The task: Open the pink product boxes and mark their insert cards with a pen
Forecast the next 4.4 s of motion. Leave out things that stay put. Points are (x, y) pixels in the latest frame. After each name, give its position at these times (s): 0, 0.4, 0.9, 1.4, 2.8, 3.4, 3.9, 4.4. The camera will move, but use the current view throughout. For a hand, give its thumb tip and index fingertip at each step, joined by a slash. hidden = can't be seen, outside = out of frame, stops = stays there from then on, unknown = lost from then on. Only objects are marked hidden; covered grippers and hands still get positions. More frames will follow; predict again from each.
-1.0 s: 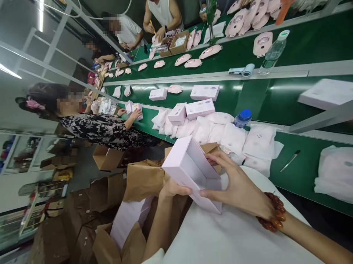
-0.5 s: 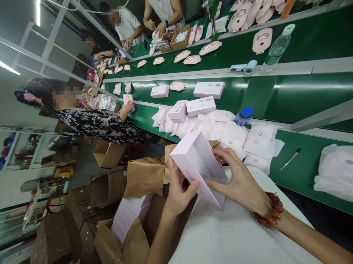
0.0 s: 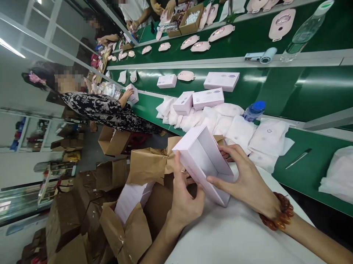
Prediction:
pink product box: (203, 166) (203, 165) (202, 159) (209, 159) (241, 172) (225, 163) (258, 184) (269, 188)
thin silver pen: (298, 158) (298, 158) (298, 158) (298, 158) (298, 158) (349, 151) outside outside
left hand: (206, 182)/(170, 151) (212, 184)/(169, 151) (215, 187)/(174, 149) (205, 186)/(202, 161) (210, 149)/(225, 139) (213, 142)/(237, 140) (228, 166)/(244, 162) (234, 176)/(259, 168)
right hand: (204, 173)/(212, 150) (202, 173)/(213, 150) (209, 176)/(216, 150) (232, 176)/(233, 147) (271, 184)/(262, 169) unknown

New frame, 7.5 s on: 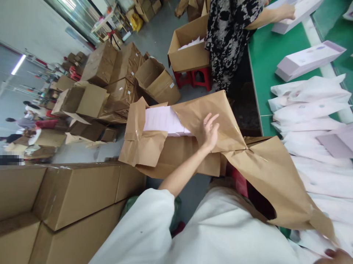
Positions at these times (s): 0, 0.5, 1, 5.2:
brown wrapping paper: (208, 121) (212, 105) (209, 116) (306, 177)
left hand: (212, 126)/(216, 117) (204, 106)/(212, 103) (216, 140)/(221, 132) outside/(325, 248)

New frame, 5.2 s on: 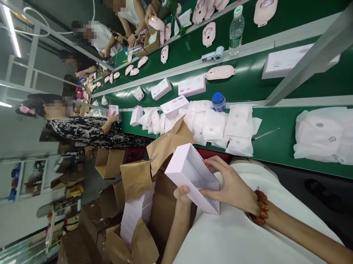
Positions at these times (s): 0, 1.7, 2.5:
pink product box: (192, 178) (226, 146) (217, 150)
left hand: (187, 182)/(196, 163) (237, 168)/(222, 145) (223, 156)/(211, 143)
right hand: (200, 186)/(200, 166) (241, 162)/(246, 138) (232, 162)/(237, 177)

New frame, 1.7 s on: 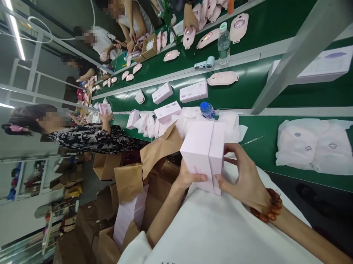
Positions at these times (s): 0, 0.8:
pink product box: (203, 155) (195, 159)
left hand: (208, 177)/(202, 154) (197, 166)/(193, 152)
right hand: (214, 171)/(220, 150) (204, 172)/(211, 185)

